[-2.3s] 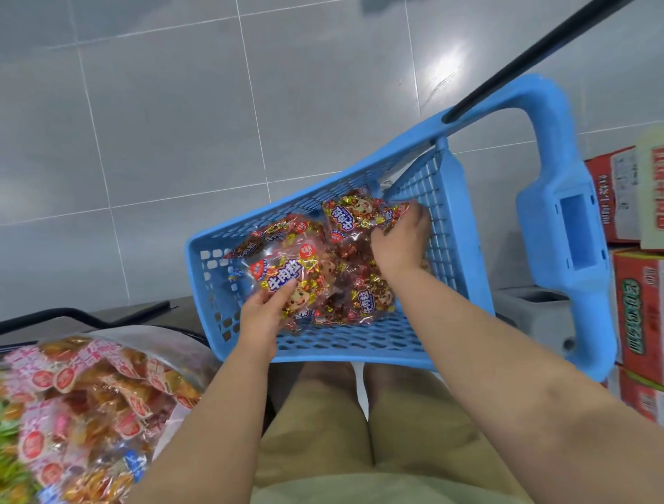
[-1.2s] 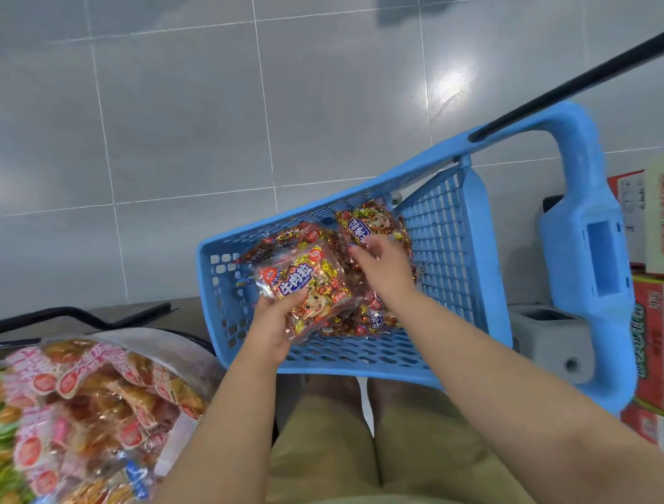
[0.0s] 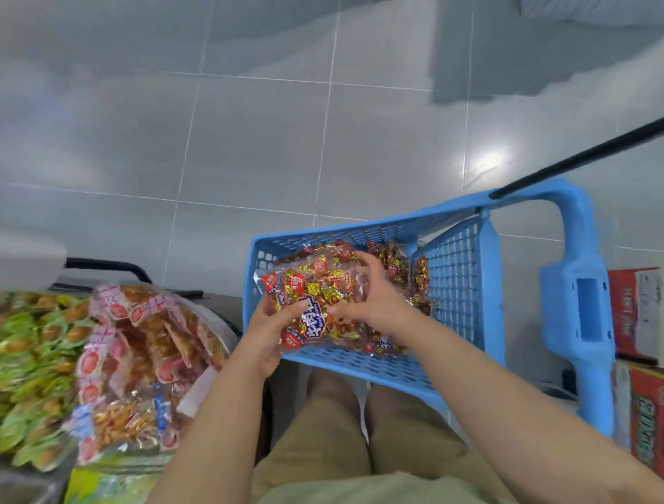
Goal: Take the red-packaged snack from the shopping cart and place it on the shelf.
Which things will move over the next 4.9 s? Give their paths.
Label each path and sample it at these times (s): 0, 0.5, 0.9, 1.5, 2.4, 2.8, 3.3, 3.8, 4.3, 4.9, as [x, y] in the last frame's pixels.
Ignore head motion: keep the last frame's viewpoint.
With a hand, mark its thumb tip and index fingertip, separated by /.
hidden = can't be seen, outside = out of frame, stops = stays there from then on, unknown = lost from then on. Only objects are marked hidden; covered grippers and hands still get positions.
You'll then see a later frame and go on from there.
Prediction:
red snack packet: [294, 294] outside outside outside outside outside outside outside outside outside
red snack packet: [308, 294] outside outside outside outside outside outside outside outside outside
red snack packet: [332, 303] outside outside outside outside outside stops
left hand: [308, 306]/[298, 285] outside outside outside outside outside outside outside outside outside
right hand: [325, 310]/[346, 256] outside outside outside outside outside outside outside outside outside

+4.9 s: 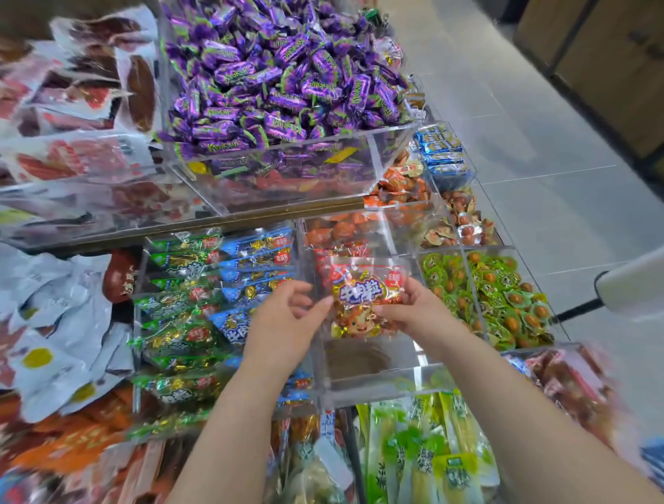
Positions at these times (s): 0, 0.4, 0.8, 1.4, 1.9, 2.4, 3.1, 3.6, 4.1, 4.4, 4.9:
red snack packet: [363, 298] [350, 299] [346, 296] [348, 302] [346, 291] stops
left hand: [330, 296]/[317, 290] [326, 310]/[276, 251] [322, 310]/[282, 254] [322, 311]/[282, 256] [403, 378]/[408, 375] outside outside outside [625, 491]/[626, 485] [641, 484]/[626, 477] outside
right hand: [372, 317]/[373, 285] [350, 315]/[378, 291] [331, 315]/[376, 268] [350, 318]/[395, 283] [470, 387]/[467, 373] outside outside outside outside outside outside

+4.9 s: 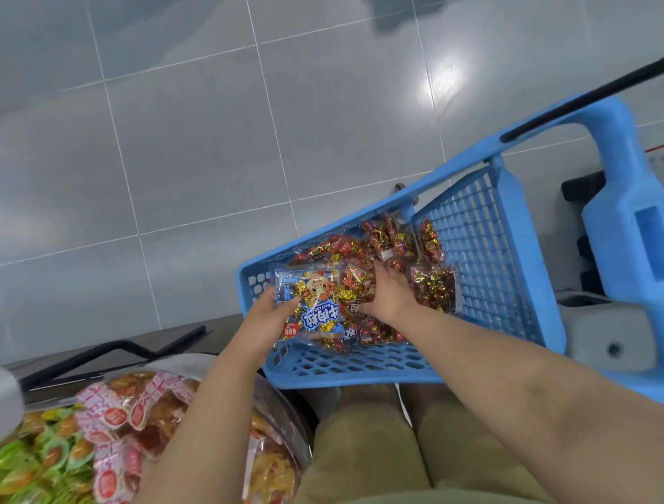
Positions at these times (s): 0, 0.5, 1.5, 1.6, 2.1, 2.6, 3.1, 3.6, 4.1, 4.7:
blue snack packet: [309, 301] [291, 299] [322, 298] [323, 303] hidden hidden hidden hidden hidden hidden
red snack packet: [356, 283] [382, 268] [346, 317] [344, 324] [332, 430] outside outside outside outside outside
red snack packet: hidden hidden [415, 304] [414, 303] [428, 315] outside outside outside outside outside
left hand: [299, 295]/[293, 281] [293, 294]/[285, 289] [343, 301]/[329, 296] [341, 310]/[327, 305] [325, 409]/[306, 400] outside outside outside outside outside
right hand: [355, 305]/[376, 261] [379, 282]/[385, 268] [437, 314]/[427, 286] [433, 323]/[428, 299] [423, 302]/[424, 289] outside outside outside outside outside

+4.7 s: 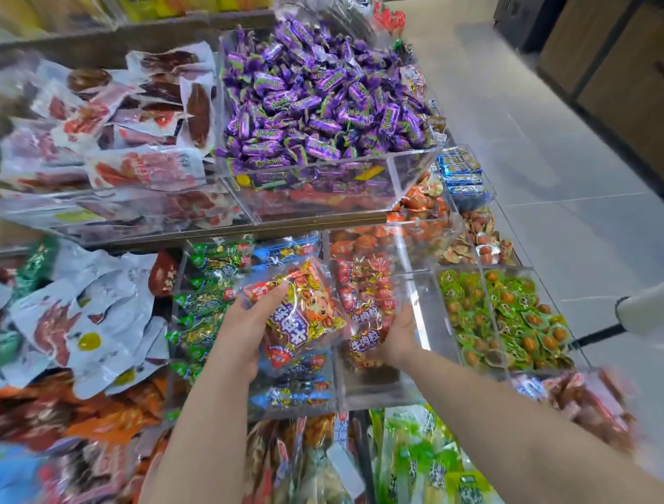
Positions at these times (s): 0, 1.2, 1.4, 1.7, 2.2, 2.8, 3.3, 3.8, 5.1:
blue snack packet: hidden hidden [309, 299] [329, 308] [296, 305] [285, 311] [302, 348] [305, 322] [274, 371]
red snack packet: [298, 312] [318, 319] [341, 333] [359, 358] [373, 330] [371, 328] [360, 359] stops
red snack packet: [369, 330] [379, 317] [377, 315] [374, 312] [369, 306] stops
left hand: [287, 284]/[276, 287] [316, 294]/[303, 295] [351, 319]/[327, 298] [376, 308]/[345, 289] [295, 280]/[290, 277] [279, 286]/[276, 279] [312, 339]/[313, 327] [291, 347]/[286, 305] [290, 343]/[294, 308]
right hand: [358, 355]/[400, 305] [362, 345]/[417, 308] [396, 300]/[399, 295] [373, 362]/[372, 320] [377, 348]/[385, 338] [361, 348]/[399, 303] [366, 301]/[372, 268] [320, 333]/[314, 320] [296, 359]/[297, 360]

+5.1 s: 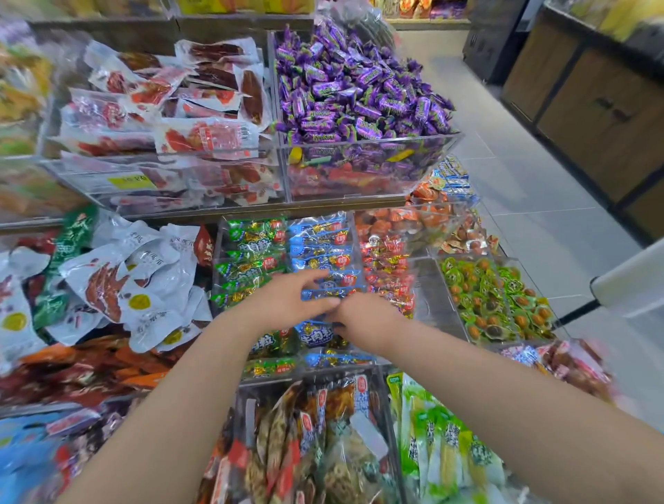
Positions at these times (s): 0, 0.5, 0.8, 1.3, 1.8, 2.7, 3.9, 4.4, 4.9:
left hand: [337, 299]/[333, 273] [338, 359]/[327, 274] [339, 345]/[323, 267] [333, 352]/[323, 275] [379, 308]/[371, 291] unknown
right hand: [335, 320]/[333, 324] [331, 346]/[343, 281] [334, 347]/[340, 270] [331, 349]/[335, 278] [422, 317]/[415, 310] outside outside outside outside

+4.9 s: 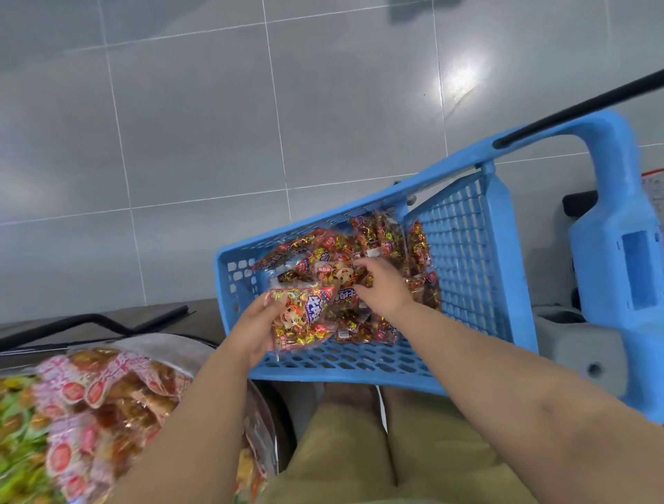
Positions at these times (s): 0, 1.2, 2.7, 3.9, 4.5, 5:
red snack packet: [303, 317] [297, 327] [249, 387] outside outside outside
red snack packet: [340, 283] [312, 322] [262, 353] outside outside outside
red snack packet: [327, 253] [319, 263] [300, 309] outside outside outside
left hand: [286, 299]/[294, 296] [309, 329]/[299, 302] [265, 376]/[240, 348] outside outside outside
right hand: [355, 286]/[355, 261] [325, 262]/[323, 256] [298, 321]/[317, 267] outside outside outside

